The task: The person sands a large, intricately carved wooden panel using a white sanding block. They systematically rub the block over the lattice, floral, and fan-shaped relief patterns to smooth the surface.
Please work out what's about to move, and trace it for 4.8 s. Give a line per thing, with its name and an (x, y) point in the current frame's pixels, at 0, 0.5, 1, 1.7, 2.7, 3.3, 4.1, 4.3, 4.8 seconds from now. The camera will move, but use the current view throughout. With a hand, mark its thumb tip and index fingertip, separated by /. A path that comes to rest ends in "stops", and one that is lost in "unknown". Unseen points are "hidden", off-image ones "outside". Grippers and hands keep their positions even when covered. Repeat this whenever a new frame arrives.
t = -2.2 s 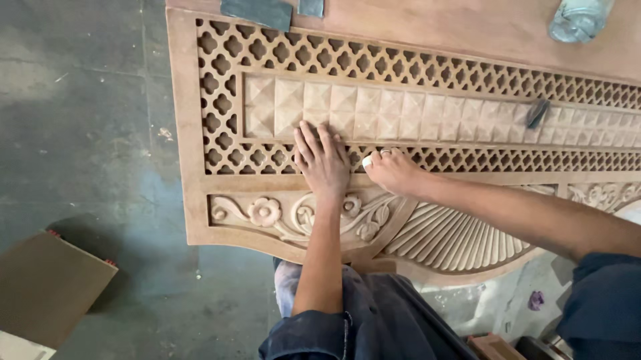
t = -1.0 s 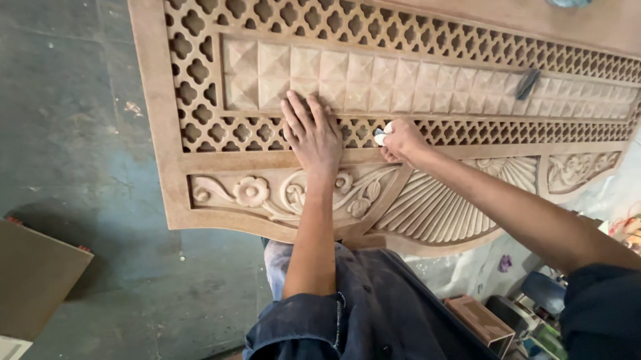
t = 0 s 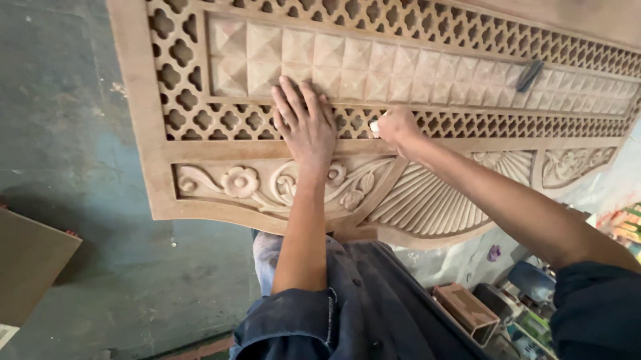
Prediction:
small folded gray sandpaper piece: (375, 128) (372, 121) (374, 120) hidden (381, 121) (367, 122) (364, 123) (364, 112) (381, 119)
right hand: (383, 128)/(381, 130) (379, 130)/(377, 132) (387, 133)/(385, 127) (387, 134)/(385, 128) (395, 124)/(383, 127) (378, 124)/(369, 122) (370, 125)/(362, 127) (372, 116)/(363, 120) (389, 127)/(392, 127)

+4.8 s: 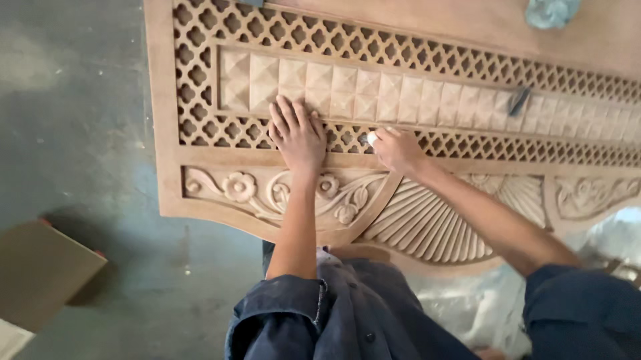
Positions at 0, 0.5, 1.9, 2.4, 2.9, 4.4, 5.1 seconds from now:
small folded gray sandpaper piece: (369, 139) (355, 121) (368, 109) (386, 134) (367, 137) hidden hidden
left hand: (313, 111)/(294, 99) (338, 138)/(313, 123) (356, 140)/(333, 124) (364, 148)/(343, 131) (372, 134)/(367, 133) (337, 131)/(339, 124) (351, 120)/(347, 124)
right hand: (377, 147)/(380, 146) (360, 128)/(362, 124) (374, 105)/(374, 112) (395, 137)/(383, 134) (372, 139)/(371, 127) (396, 125)/(404, 113) (395, 124)/(402, 112)

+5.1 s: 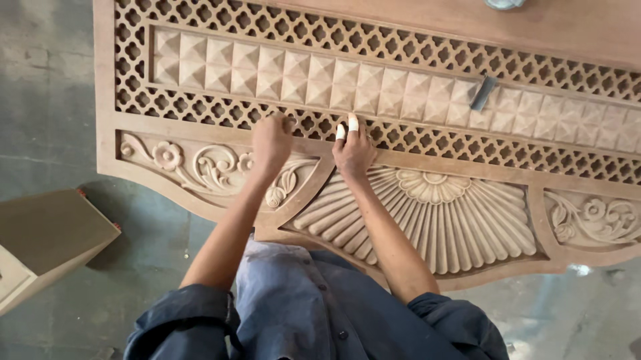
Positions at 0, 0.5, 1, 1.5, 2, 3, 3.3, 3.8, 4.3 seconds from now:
left hand: (288, 119)/(288, 124) (307, 130)/(308, 117) (310, 127)/(305, 120) (311, 123)/(310, 125) (293, 118)/(292, 113) (308, 125)/(305, 123) (308, 126)/(307, 122) (305, 134)/(317, 118) (327, 136)/(329, 122)

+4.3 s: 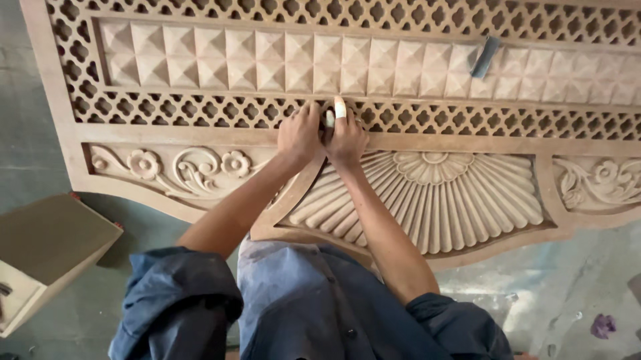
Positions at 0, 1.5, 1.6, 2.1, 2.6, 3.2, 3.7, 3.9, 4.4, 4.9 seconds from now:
left hand: (313, 122)/(313, 107) (310, 121)/(315, 102) (307, 121)/(300, 114) (306, 116)/(305, 109) (306, 120)/(310, 103) (312, 110)/(310, 101) (314, 100)/(313, 106) (317, 99)/(315, 100) (314, 96)/(315, 100) (311, 106)/(310, 102)
right hand: (328, 114)/(337, 95) (336, 117)/(338, 91) (335, 115)/(338, 91) (331, 111)/(337, 93) (326, 127)/(341, 98) (329, 112)/(336, 91) (331, 104)/(335, 93) (331, 112)/(337, 91) (335, 106)/(337, 91) (354, 144)/(401, 120)

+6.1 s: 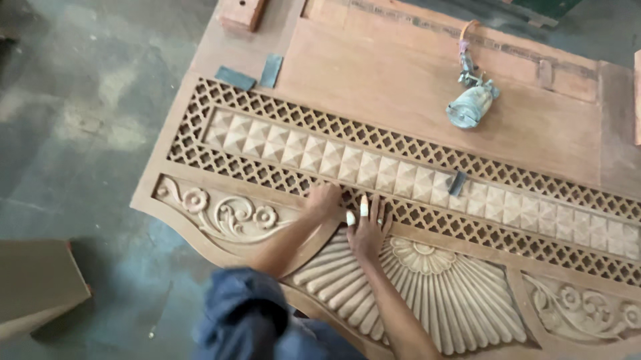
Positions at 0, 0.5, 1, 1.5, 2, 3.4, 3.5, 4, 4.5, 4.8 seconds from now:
small folded gray sandpaper piece: hidden hidden (319, 235) (338, 215) (341, 203) (334, 199) (330, 194) (349, 211) (335, 199) (335, 197)
left hand: (336, 206)/(330, 198) (333, 186)/(333, 195) (320, 237)/(319, 238) (323, 219)/(330, 216) (300, 183)/(292, 167) stops
right hand: (350, 220)/(366, 198) (348, 223)/(365, 198) (352, 220)/(366, 202) (335, 218)/(339, 208) (343, 205)/(346, 200) (335, 200)/(337, 199) (332, 203)/(332, 199) (362, 210)/(357, 208) (330, 203)/(336, 198) (338, 205)/(337, 199)

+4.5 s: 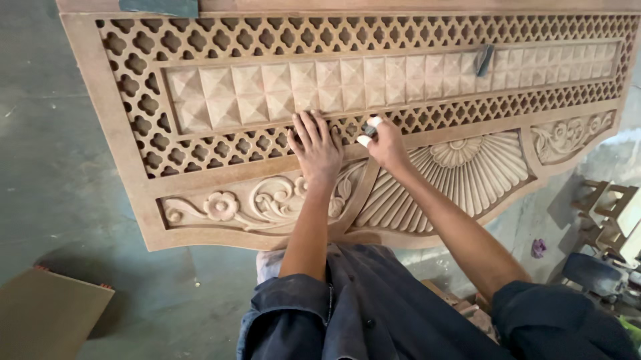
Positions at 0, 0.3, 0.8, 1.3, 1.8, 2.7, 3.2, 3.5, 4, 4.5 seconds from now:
small folded gray sandpaper piece: (369, 130) (368, 127) (367, 131) hidden hidden hidden (354, 110) (357, 114) (378, 146) (381, 133)
left hand: (334, 132)/(312, 110) (335, 130)/(314, 111) (332, 131)/(311, 111) (327, 127)/(306, 106) (327, 121)/(305, 101) (326, 122)/(303, 101) (321, 116)/(299, 96) (324, 123)/(301, 103) (362, 135)/(357, 111) (384, 131)/(374, 110)
right hand: (364, 136)/(369, 127) (376, 136)/(373, 130) (366, 131)/(367, 132) (364, 134)/(368, 128) (364, 126)/(362, 121) (360, 128)/(357, 123) (348, 113)/(352, 111) (369, 115)/(361, 111) (380, 142)/(375, 138) (382, 137)/(379, 135)

